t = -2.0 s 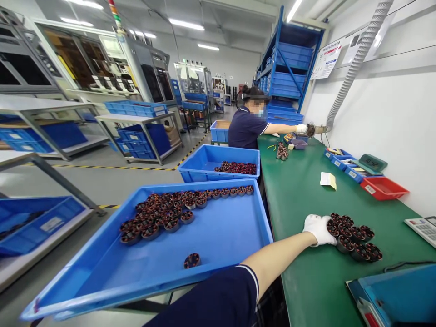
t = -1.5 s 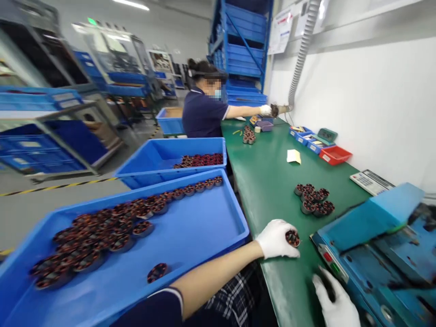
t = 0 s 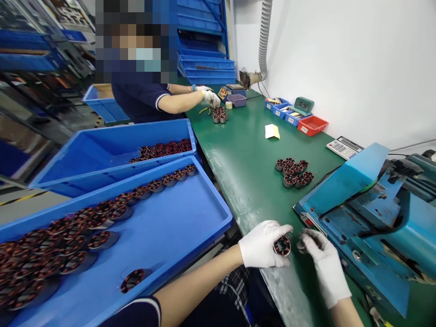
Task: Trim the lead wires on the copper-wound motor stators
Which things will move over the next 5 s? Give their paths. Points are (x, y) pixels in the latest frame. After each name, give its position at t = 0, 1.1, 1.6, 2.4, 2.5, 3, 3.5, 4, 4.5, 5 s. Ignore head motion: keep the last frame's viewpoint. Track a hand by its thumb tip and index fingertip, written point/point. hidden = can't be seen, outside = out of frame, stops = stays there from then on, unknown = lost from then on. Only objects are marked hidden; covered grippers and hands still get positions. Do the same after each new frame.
copper-wound motor stator: (282, 245) (282, 247) (282, 246) (282, 247) (282, 247) (280, 247) (281, 254) (282, 255) (287, 258) (280, 255)
left hand: (288, 268)/(294, 230) (287, 270)/(293, 227) (288, 271)/(290, 229) (288, 270)/(292, 233) (287, 269)/(291, 235) (285, 271)/(289, 240) (276, 272)/(268, 263) (277, 277)/(274, 273) (293, 304)/(295, 236) (285, 280)/(289, 251)
right hand: (301, 235)/(301, 232) (304, 246)/(303, 240) (293, 268)/(289, 273) (296, 253)/(292, 257) (297, 252)/(293, 254) (285, 262)/(281, 258) (291, 267)/(289, 271) (290, 269)/(288, 272) (302, 266)/(296, 250) (320, 270)/(309, 259)

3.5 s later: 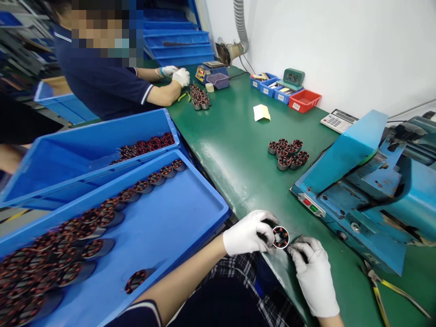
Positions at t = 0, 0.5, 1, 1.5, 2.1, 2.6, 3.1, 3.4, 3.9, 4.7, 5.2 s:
copper-wound motor stator: (280, 237) (280, 238) (284, 241) (279, 238) (288, 243) (291, 244) (288, 245) (292, 246) (282, 241) (307, 278) (294, 271)
left hand: (276, 253)/(268, 246) (277, 259)/(275, 255) (295, 281)/(292, 219) (286, 259)/(288, 232) (286, 250)/(298, 231) (286, 249)/(290, 247) (286, 250)/(291, 249) (286, 249)/(293, 245) (288, 270)/(290, 236) (307, 294)/(324, 273) (295, 291)/(311, 268)
right hand: (292, 246)/(290, 250) (291, 248)/(289, 251) (302, 245)/(295, 231) (320, 245)/(309, 236) (295, 249)/(287, 239) (301, 239)/(302, 253) (315, 246)/(312, 246) (298, 254)/(294, 246) (302, 251)/(291, 244) (320, 275)/(315, 279) (310, 268)/(304, 271)

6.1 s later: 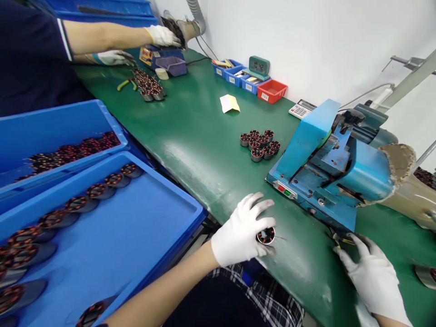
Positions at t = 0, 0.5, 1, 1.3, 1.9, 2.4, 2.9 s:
copper-wound motor stator: (266, 234) (276, 239) (277, 245) (279, 247) (290, 254) (300, 261) hidden
yellow-handled cutting pliers: (339, 241) (315, 259) (286, 259) (287, 260) (375, 290) outside outside
left hand: (276, 255)/(276, 227) (277, 241)/(279, 241) stops
right hand: (340, 245)/(345, 235) (307, 262)/(308, 252) (278, 263)/(276, 257) (278, 262)/(276, 259) (397, 281)/(385, 266) outside outside

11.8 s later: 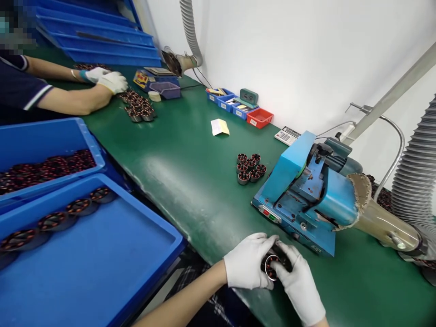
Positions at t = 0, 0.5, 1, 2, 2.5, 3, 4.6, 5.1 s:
left hand: (273, 286)/(282, 239) (272, 289)/(283, 256) (276, 288)/(280, 262) (276, 294)/(284, 248) (273, 294)/(286, 248) (276, 294)/(283, 251) (277, 295)/(279, 265) (277, 298)/(277, 265)
right hand: (275, 260)/(273, 247) (292, 267)/(285, 261) (284, 266)/(277, 270) (281, 262)/(285, 254) unknown

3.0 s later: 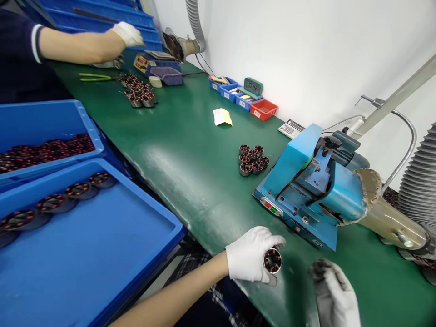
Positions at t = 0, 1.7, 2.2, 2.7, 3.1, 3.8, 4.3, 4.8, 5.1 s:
copper-wound motor stator: (272, 260) (272, 263) (272, 263) (272, 261) (271, 262) (272, 264) (273, 267) stops
left hand: (276, 286)/(284, 244) (276, 286)/(279, 258) (277, 289)/(278, 257) (281, 288)/(280, 258) (246, 262)/(251, 256) (274, 280)/(279, 255) (282, 309)/(291, 243) (273, 275)/(277, 269) (272, 274)/(275, 272)

